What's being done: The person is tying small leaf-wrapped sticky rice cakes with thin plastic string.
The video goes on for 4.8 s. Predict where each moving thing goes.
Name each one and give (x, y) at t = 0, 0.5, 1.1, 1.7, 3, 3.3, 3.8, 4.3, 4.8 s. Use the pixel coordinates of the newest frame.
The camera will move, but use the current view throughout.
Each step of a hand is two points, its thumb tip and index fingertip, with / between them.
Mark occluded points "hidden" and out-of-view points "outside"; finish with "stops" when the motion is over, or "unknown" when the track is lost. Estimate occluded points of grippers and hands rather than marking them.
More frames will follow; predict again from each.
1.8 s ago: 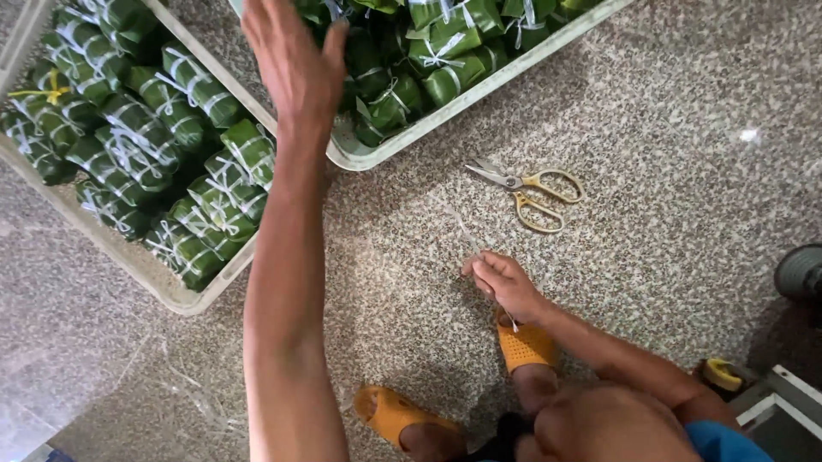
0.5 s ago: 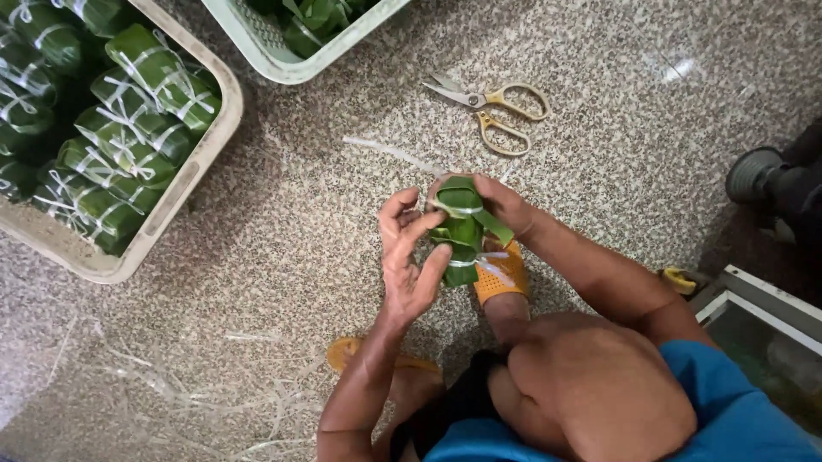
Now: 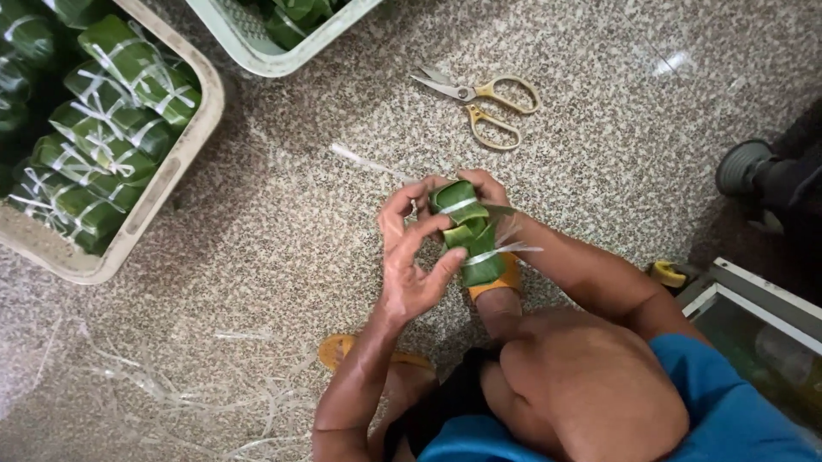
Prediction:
green leaf-wrapped rice cake: (467, 232) (482, 232) (484, 228) (475, 219) (469, 231) (469, 231) (466, 220) (469, 217) (470, 214)
thin white plastic string: (392, 172) (419, 157) (414, 171) (415, 154) (391, 181) (399, 171) (421, 149) (413, 160) (411, 158)
left hand: (465, 249)/(453, 224) (469, 250)/(454, 242) (448, 238)/(444, 227) (449, 238)/(451, 226) (456, 240)/(441, 233) (452, 238)/(436, 236) (438, 220)/(429, 207) (432, 212)/(412, 201) (438, 215)/(419, 200)
right hand: (466, 175)/(424, 195) (505, 189)/(432, 195) (473, 178)/(424, 203) (468, 168)/(422, 195) (446, 185)/(422, 201) (449, 184)/(425, 195) (462, 175)/(424, 185) (455, 170)/(416, 188) (450, 171)/(416, 188)

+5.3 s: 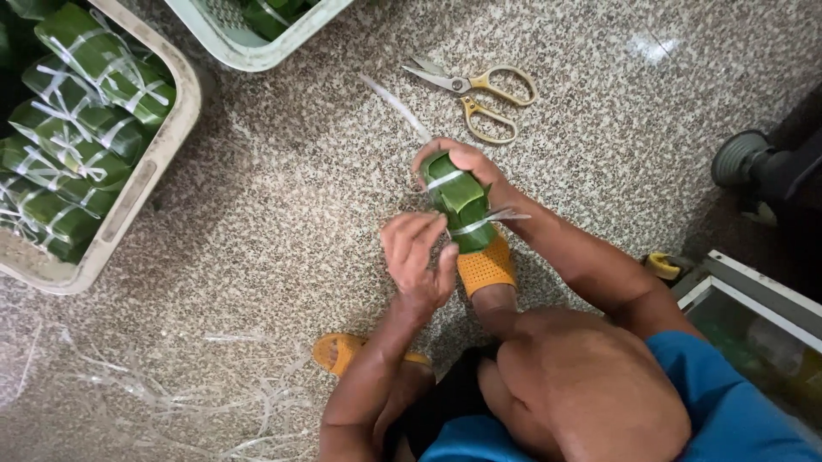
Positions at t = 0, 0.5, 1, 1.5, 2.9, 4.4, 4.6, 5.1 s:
green leaf-wrapped rice cake: (457, 201) (435, 202) (431, 208) (443, 198) (434, 196) (366, 213) (372, 213) (417, 209)
thin white plastic string: (416, 124) (431, 121) (418, 133) (442, 118) (422, 148) (423, 198) (418, 185) (437, 165)
left hand: (450, 244)/(445, 221) (436, 219)/(420, 212) (422, 209)/(417, 210) (406, 233)/(404, 220) (410, 215)/(412, 206) (340, 210)/(385, 185) (349, 207)/(391, 179) (391, 214)/(410, 185)
right hand: (455, 153)/(416, 163) (441, 183)/(425, 155) (421, 197)/(421, 169) (440, 178)/(431, 147) (436, 215)/(435, 177) (408, 227)/(399, 218) (415, 217)/(407, 211) (438, 198)/(430, 193)

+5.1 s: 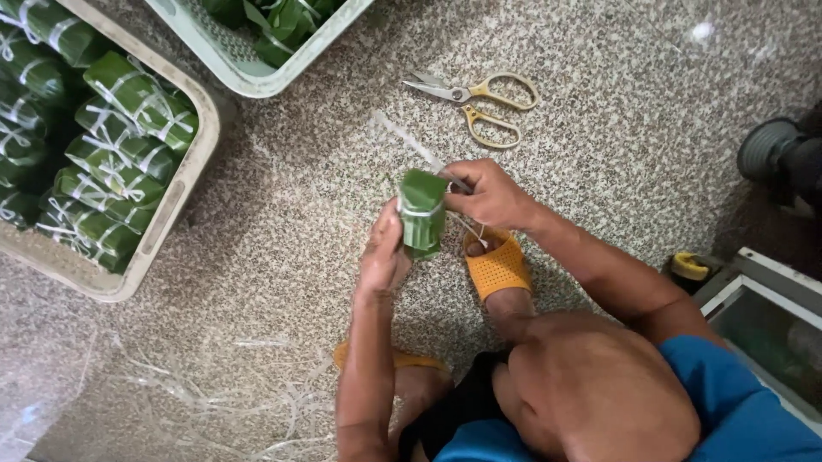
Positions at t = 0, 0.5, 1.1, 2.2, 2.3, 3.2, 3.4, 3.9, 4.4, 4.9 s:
green leaf-wrapped rice cake: (423, 212) (450, 209) (450, 217) (404, 205) (415, 219) (406, 198) (386, 184) (410, 185) (412, 201) (402, 184)
thin white plastic string: (439, 168) (456, 156) (422, 187) (399, 212) (410, 221) (394, 201) (388, 197) (405, 206) (385, 190) (397, 196)
left hand: (396, 217)/(415, 189) (426, 217)/(428, 198) (433, 224)/(414, 189) (409, 214)/(390, 200) (422, 224)/(404, 208) (386, 205)/(384, 196) (374, 193)/(364, 188) (417, 202)/(399, 195) (343, 171)/(355, 169) (339, 153)/(344, 162)
right hand: (441, 200)/(434, 196) (451, 196)/(448, 190) (443, 218)/(437, 197) (411, 228)/(426, 231) (393, 207)/(413, 208) (404, 193)/(406, 200) (417, 195)/(416, 209) (409, 194)/(403, 198) (416, 216)/(409, 189) (401, 202)/(426, 195)

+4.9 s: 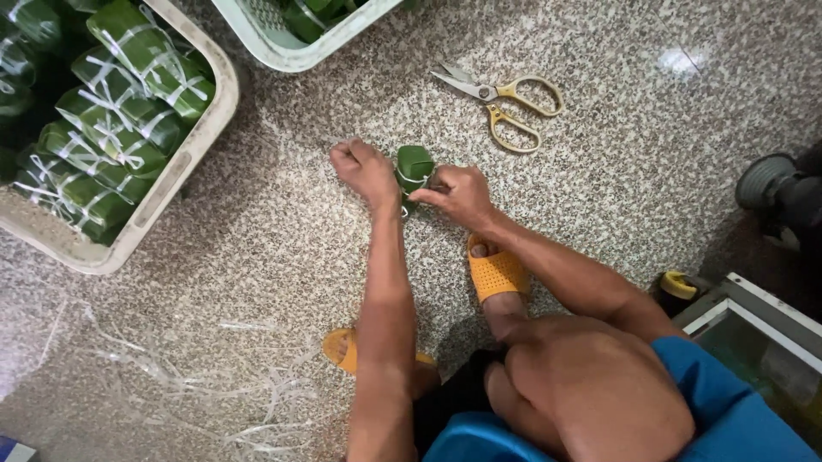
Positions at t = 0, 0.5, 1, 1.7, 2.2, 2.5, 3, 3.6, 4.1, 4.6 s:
green leaf-wrapped rice cake: (412, 177) (407, 176) (409, 167) (409, 167) (409, 167) (417, 169) (426, 167) (438, 162) (422, 168) (428, 167)
thin white plastic string: (407, 190) (405, 178) (423, 185) (418, 180) (429, 191) (427, 179) (431, 175) (435, 178) (422, 175) (431, 174)
left hand: (353, 139)/(356, 149) (355, 164)/(365, 167) (418, 175)/(413, 170) (419, 179)/(423, 174) (420, 187)/(418, 185) (426, 182)/(426, 190) (423, 179)/(423, 179) (436, 172)/(433, 177) (409, 177)/(410, 178) (418, 179)/(419, 179)
right hand: (411, 196)/(437, 192) (414, 187)/(441, 190) (435, 186)/(450, 203) (432, 166)/(439, 174) (438, 183)/(436, 191) (433, 177)/(416, 172) (443, 172)/(444, 174) (447, 169)/(448, 179) (447, 156)/(450, 170) (443, 169)/(454, 176)

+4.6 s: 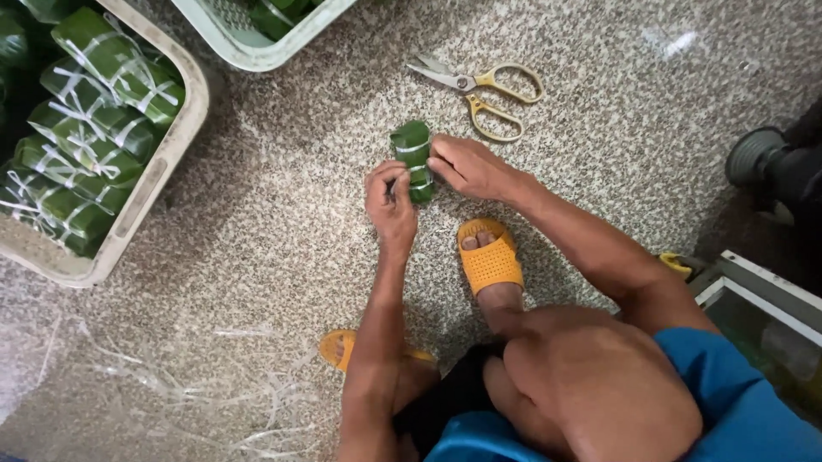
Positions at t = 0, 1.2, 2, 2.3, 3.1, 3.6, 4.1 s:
green leaf-wrapped rice cake: (414, 162) (407, 165) (405, 166) (404, 167) (400, 166) (401, 167) (204, 215)
thin white plastic string: (416, 168) (404, 174) (402, 167) (406, 170) (403, 171) (400, 170) (174, 226)
left hand: (403, 174)/(404, 174) (405, 173)/(405, 171) (403, 177)/(398, 171) (400, 176)/(403, 174) (399, 177)/(399, 175) (387, 178)/(375, 164) (167, 227)/(191, 202)
right hand: (428, 163)/(439, 169) (415, 170)/(410, 162) (408, 172)/(416, 169) (410, 172)/(416, 173) (409, 171)/(407, 174) (410, 170)/(414, 159) (412, 170)/(410, 152)

